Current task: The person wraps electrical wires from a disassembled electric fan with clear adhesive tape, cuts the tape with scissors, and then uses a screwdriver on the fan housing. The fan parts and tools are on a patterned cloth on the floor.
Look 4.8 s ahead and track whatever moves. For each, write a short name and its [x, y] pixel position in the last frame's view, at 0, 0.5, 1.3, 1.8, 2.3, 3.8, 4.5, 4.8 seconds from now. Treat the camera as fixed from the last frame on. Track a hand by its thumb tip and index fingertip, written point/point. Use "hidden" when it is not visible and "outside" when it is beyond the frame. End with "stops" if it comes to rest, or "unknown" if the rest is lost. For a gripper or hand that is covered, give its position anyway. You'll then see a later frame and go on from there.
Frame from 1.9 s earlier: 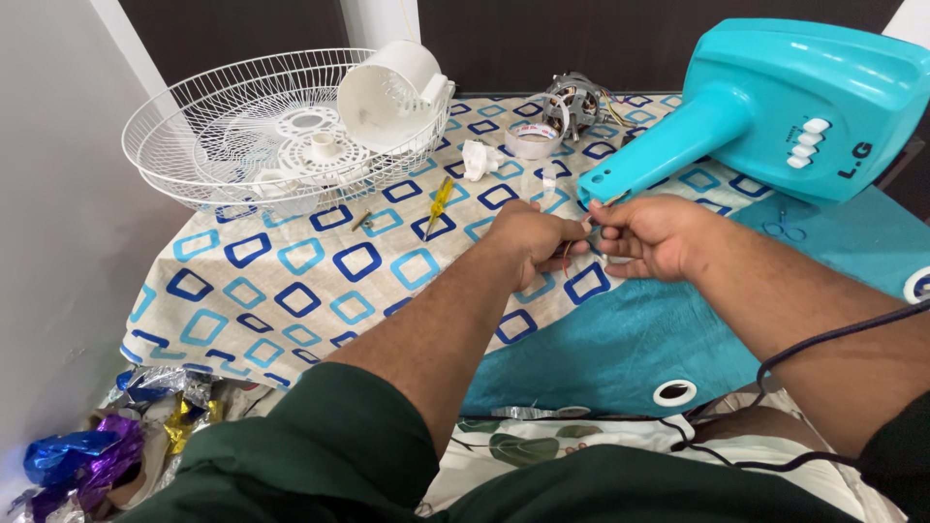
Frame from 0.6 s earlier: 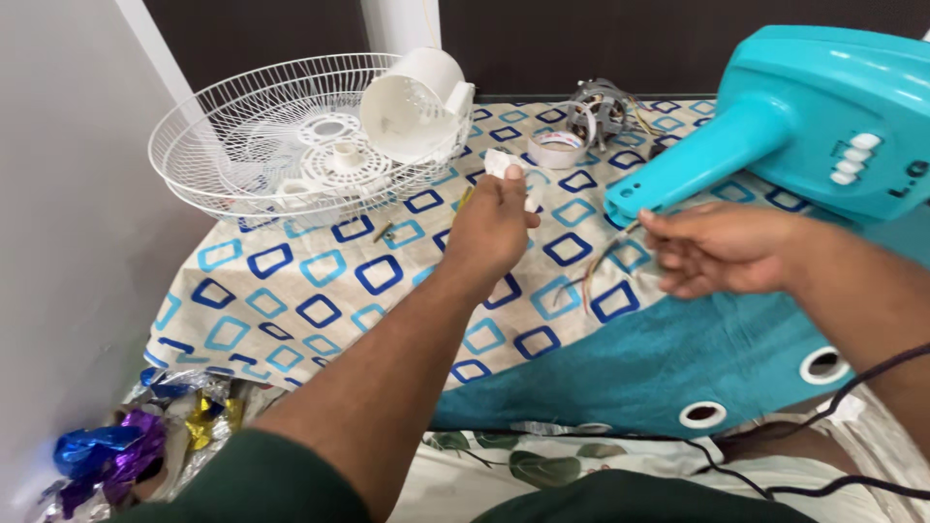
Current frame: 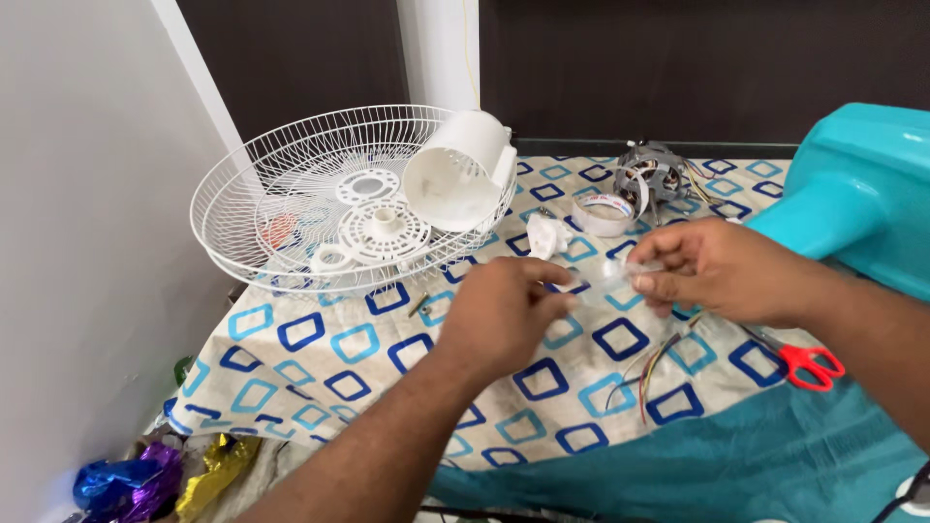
turquoise fan base with neck: [865, 196] [865, 196] [865, 196] [865, 196] [865, 196] [865, 196] [873, 200] [908, 178]
red-handled scissors: [799, 360] [799, 360] [799, 360] [811, 336] [797, 333] [436, 306] [442, 313] [442, 313]
strip of clear tape: [625, 269] [742, 110] hidden hidden hidden hidden hidden hidden
bundle of coloured fan wires: [654, 360] [654, 360] [654, 360] [663, 313] [608, 294] [600, 301] [600, 301] hidden
left hand: [576, 302]/[569, 287] [515, 281]/[502, 278] [566, 302]/[553, 285] [639, 342]/[625, 337] [554, 291]/[543, 300] [428, 299]/[422, 289] [701, 335]/[693, 347] [687, 324]/[679, 330]
right hand: [630, 279]/[621, 275] [763, 150]/[756, 134] [765, 325]/[774, 313] [788, 353]/[782, 327] [775, 354]/[755, 332] [673, 270]/[666, 279] outside outside

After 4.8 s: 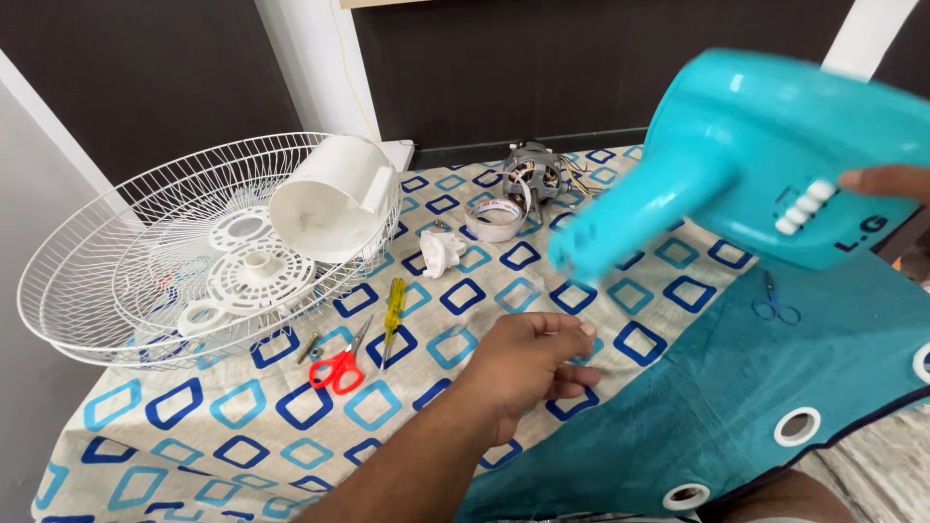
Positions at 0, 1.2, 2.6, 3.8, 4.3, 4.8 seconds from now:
turquoise fan base with neck: [770, 163] [687, 162] [668, 243] [658, 201] stops
left hand: [592, 334]/[590, 338] [544, 200]/[567, 230] [545, 279]/[532, 231] [544, 263]/[526, 240] [510, 343]/[505, 341] [355, 382]/[342, 367]
right hand: [832, 190]/[839, 178] [733, 192]/[762, 141] [706, 215]/[713, 190] [780, 217]/[785, 205] [785, 135]/[779, 168] [532, 339]/[525, 306]

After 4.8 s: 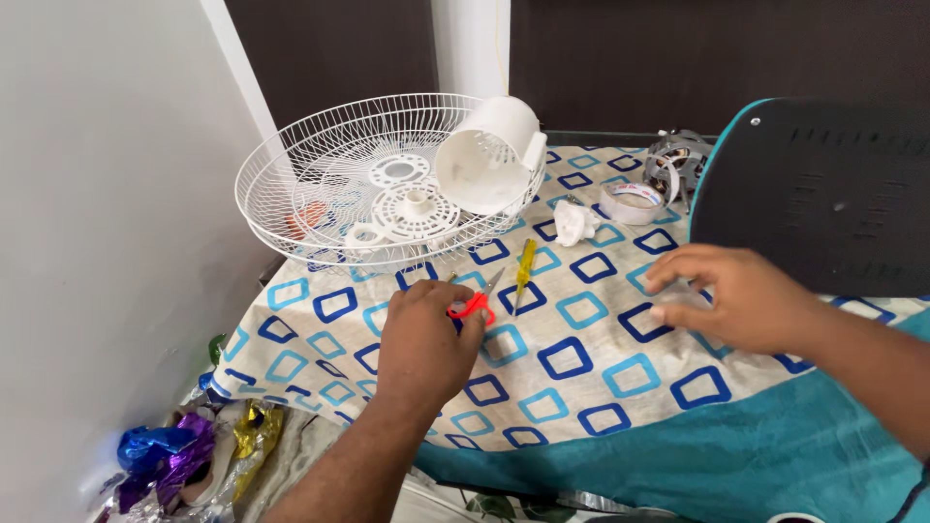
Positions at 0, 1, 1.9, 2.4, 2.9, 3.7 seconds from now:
yellow screwdriver: [523, 272] [557, 281] [719, 326] [718, 310] [729, 306] [710, 313]
left hand: [479, 317]/[468, 303] [512, 291]/[508, 295] [678, 260]/[689, 227] [687, 255]/[685, 233] [684, 259]/[677, 205] [685, 260]/[680, 232]
right hand: [650, 318]/[645, 287] [802, 337]/[782, 326] [704, 300]/[705, 314] [704, 282]/[687, 301] [714, 279]/[690, 296] [704, 284]/[687, 305]

